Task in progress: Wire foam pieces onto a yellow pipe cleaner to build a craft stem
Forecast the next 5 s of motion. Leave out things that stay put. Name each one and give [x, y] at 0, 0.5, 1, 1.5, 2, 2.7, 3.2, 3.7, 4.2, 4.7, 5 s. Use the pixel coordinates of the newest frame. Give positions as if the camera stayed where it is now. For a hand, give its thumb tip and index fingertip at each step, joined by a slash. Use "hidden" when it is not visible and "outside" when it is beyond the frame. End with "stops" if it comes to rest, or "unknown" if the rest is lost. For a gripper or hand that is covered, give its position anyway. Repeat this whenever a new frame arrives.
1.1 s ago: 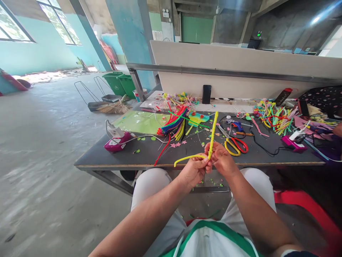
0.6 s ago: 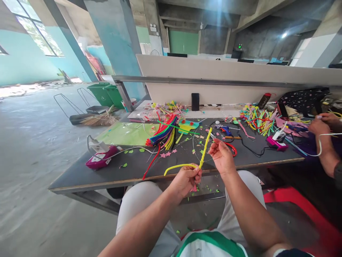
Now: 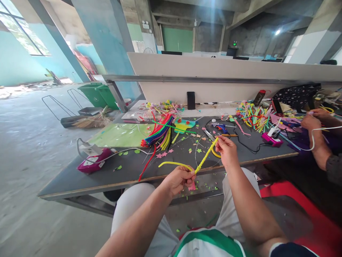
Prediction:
yellow pipe cleaner with thin wire: [198, 169] [196, 168] [180, 154] [185, 157] [189, 159] [196, 151] [186, 159] stops
left hand: [196, 174]/[193, 175] [195, 173]/[191, 174] [179, 158]/[178, 159] [183, 166]/[186, 162] [186, 167]/[190, 162] [190, 170]/[196, 160] [180, 159]/[181, 158] [182, 159]/[181, 160] [182, 159]/[181, 161] [178, 156]/[176, 155] [178, 157]/[176, 155]
right hand: [219, 140]/[218, 138] [220, 139]/[218, 139] [193, 158]/[192, 155] [185, 164]/[185, 161] [187, 163]/[187, 164] unknown

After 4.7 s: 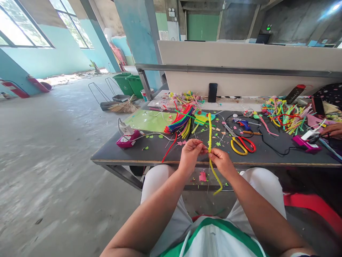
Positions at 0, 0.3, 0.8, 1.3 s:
left hand: [203, 144]/[201, 143] [204, 145]/[201, 143] [202, 145]/[200, 144] [197, 141]/[196, 142]

